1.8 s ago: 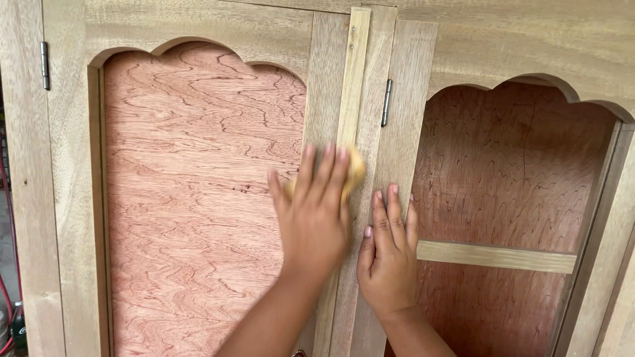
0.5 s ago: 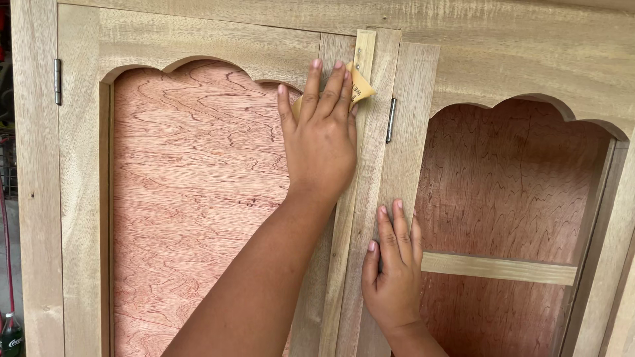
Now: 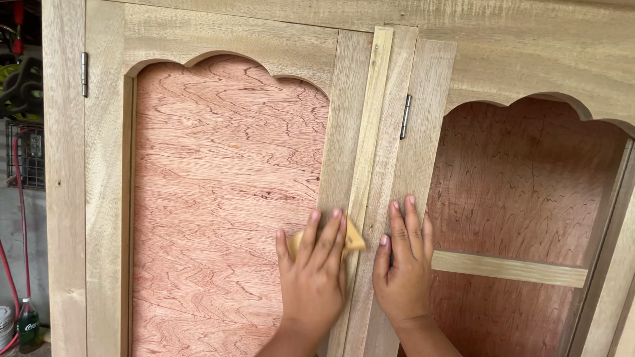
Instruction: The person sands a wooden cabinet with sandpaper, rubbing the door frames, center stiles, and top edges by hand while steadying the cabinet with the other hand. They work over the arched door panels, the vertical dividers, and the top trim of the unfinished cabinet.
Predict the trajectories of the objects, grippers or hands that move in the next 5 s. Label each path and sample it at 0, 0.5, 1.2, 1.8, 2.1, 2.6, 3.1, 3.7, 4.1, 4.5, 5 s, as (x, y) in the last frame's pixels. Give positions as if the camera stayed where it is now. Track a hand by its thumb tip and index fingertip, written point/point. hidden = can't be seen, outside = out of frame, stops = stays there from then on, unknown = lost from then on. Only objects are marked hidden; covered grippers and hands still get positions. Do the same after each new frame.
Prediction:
folded yellow and black sandpaper: (329, 238) (357, 99) (348, 209) (339, 303) (354, 230) (357, 231) (352, 231) (345, 272) (348, 241) (348, 241) (340, 231)
left hand: (341, 254)/(340, 220) (388, 113)/(400, 73) (350, 226)/(385, 199) (340, 320)/(383, 301) (351, 251)/(392, 226) (359, 256)/(394, 229) (355, 257)/(389, 233) (338, 300)/(385, 277) (354, 273)/(388, 250) (338, 283)/(375, 259) (332, 256)/(376, 233)
right hand: (387, 237)/(394, 204) (391, 238)/(399, 205) (394, 253)/(408, 238) (410, 244)/(398, 257) (415, 250)/(403, 249) (420, 251)/(412, 244) (416, 250)/(405, 247) (415, 246)/(405, 255) (420, 248)/(408, 249) (419, 248)/(407, 254) (417, 249)/(409, 245)

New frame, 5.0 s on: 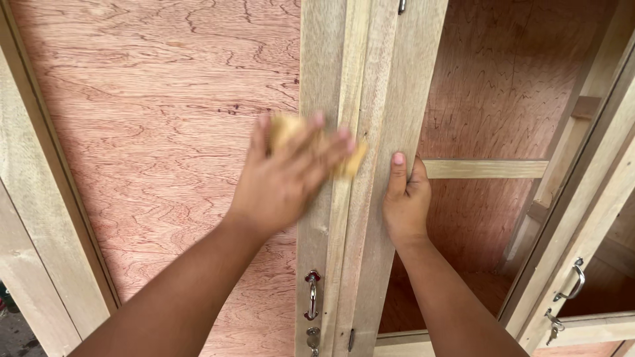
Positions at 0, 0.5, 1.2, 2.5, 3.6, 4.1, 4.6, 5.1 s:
folded yellow and black sandpaper: (317, 146) (311, 188) (295, 239) (258, 301) (251, 340) (252, 312) (253, 308) (253, 323)
left hand: (311, 173)/(356, 143) (322, 208)/(326, 171) (289, 235)/(296, 244) (266, 300)/(261, 314) (255, 349)/(247, 333) (260, 322)/(250, 315) (257, 311)/(245, 297) (256, 327)/(246, 312)
right hand: (398, 155)/(389, 154) (396, 154)/(385, 160) (363, 202)/(389, 175) (289, 237)/(349, 183) (282, 238)/(340, 186) stops

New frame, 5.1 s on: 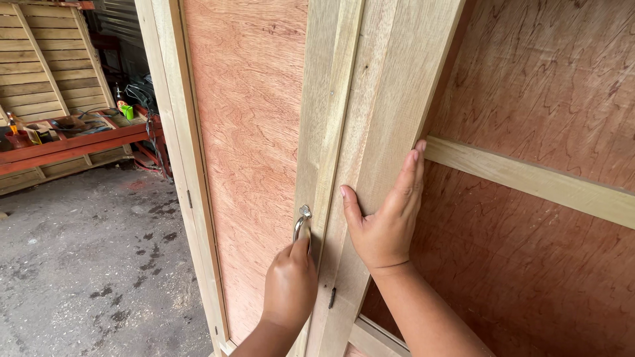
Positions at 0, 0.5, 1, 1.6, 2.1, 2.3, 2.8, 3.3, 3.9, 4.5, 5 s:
folded yellow and black sandpaper: (307, 248) (314, 213) (332, 227) (341, 228) (365, 216) (360, 251) (372, 223) (381, 176) (357, 267) (389, 126) (351, 221)
left hand: (306, 252)/(306, 237) (313, 233)/(310, 211) (352, 248)/(318, 209) (343, 206)/(328, 214) (353, 218)/(346, 224) (344, 263)/(341, 264) (354, 231)/(348, 233) (365, 188)/(359, 189) (342, 275)/(341, 268) (373, 146)/(365, 139) (339, 235)/(335, 223)
right hand: (346, 185)/(417, 152) (346, 185)/(418, 151) (361, 188)/(418, 154) (357, 228)/(362, 207) (355, 253)/(368, 217) (351, 292)/(361, 257) (342, 275)/(370, 233) (358, 229)/(381, 179) (333, 308)/(353, 265) (358, 188)/(385, 125) (337, 264)/(345, 223)

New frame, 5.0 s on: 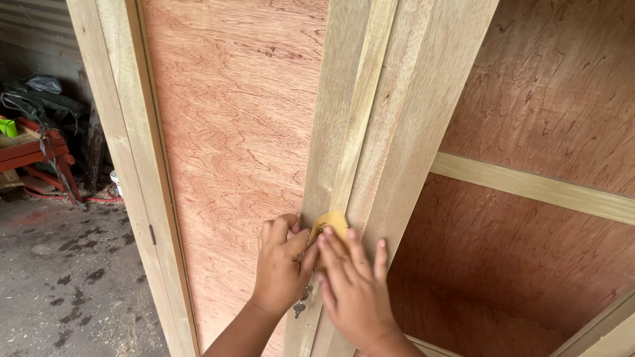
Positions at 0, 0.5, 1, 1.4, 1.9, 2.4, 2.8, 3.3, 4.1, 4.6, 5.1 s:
folded yellow and black sandpaper: (329, 230) (338, 231) (344, 193) (375, 65) (344, 139) (305, 266) (300, 312) (305, 265) (298, 257) (311, 219) (322, 49)
left hand: (320, 247)/(314, 235) (363, 275)/(337, 214) (352, 209)/(337, 163) (380, 86)/(382, 19) (355, 153)/(351, 106) (318, 277)/(314, 243) (310, 322)/(306, 289) (312, 279)/(291, 248) (307, 288)/(282, 249) (320, 238)/(296, 198) (319, 95)/(302, 29)
right hand: (321, 274)/(325, 234) (354, 223)/(358, 230) (393, 174)/(419, 131) (385, 170)/(422, 130) (375, 163)/(423, 121) (348, 215)/(397, 179) (341, 241)/(388, 206) (338, 247)/(386, 213) (334, 249)/(379, 215) (340, 249)/(376, 216) (351, 191)/(390, 151)

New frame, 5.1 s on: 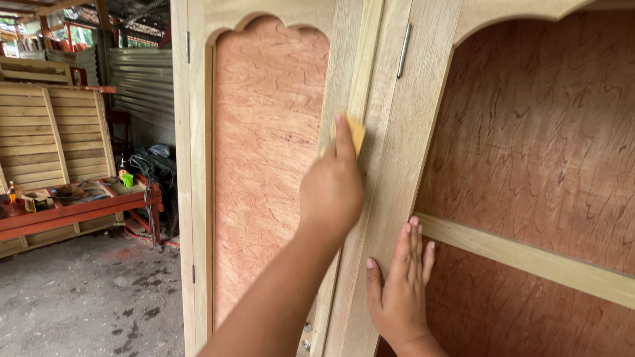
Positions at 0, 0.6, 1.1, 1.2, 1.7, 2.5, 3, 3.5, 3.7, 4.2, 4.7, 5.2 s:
folded yellow and black sandpaper: (347, 137) (351, 179) (352, 179) (358, 165) (357, 193) (246, 117) outside outside outside outside outside outside
left hand: (343, 172)/(332, 123) (352, 194)/(362, 142) (362, 188)/(367, 135) (359, 177)/(369, 126) (340, 209)/(352, 193) (244, 110)/(257, 110) outside outside outside outside outside outside
right hand: (371, 260)/(409, 225) (386, 198)/(414, 155) (389, 199)/(418, 156) (390, 198)/(420, 156) (370, 210)/(401, 169) (278, 102)/(280, 85) (251, 14)/outside (268, 1)/outside (267, 1)/outside (263, 2)/outside outside outside

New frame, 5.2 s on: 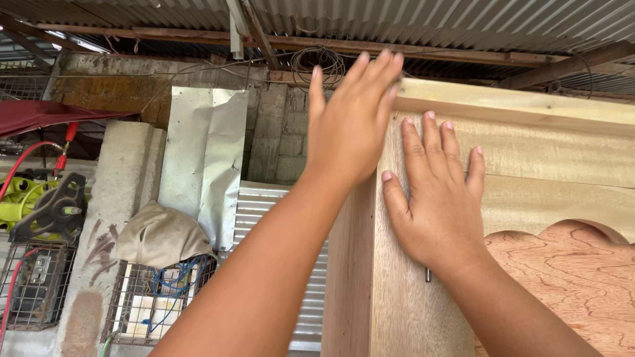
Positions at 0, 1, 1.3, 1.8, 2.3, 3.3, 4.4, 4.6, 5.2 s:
folded yellow and black sandpaper: (382, 77) (398, 69) (393, 85) (392, 86) (383, 82) (365, 90) (346, 79) (356, 98) (416, 82)
left hand: (392, 94)/(397, 59) (399, 91)/(411, 63) (399, 92)/(415, 55) (398, 103)/(416, 68) (389, 94)/(398, 62) (364, 93)/(374, 68) (351, 92)/(353, 84) (359, 94)/(366, 62) (406, 110)/(439, 74)
right hand: (390, 174)/(409, 122) (389, 176)/(408, 121) (391, 174)/(413, 120) (393, 176)/(415, 121) (392, 177)/(415, 121) (396, 175)/(418, 118) (391, 175)/(413, 117) (389, 175)/(412, 117) (398, 178)/(424, 116)

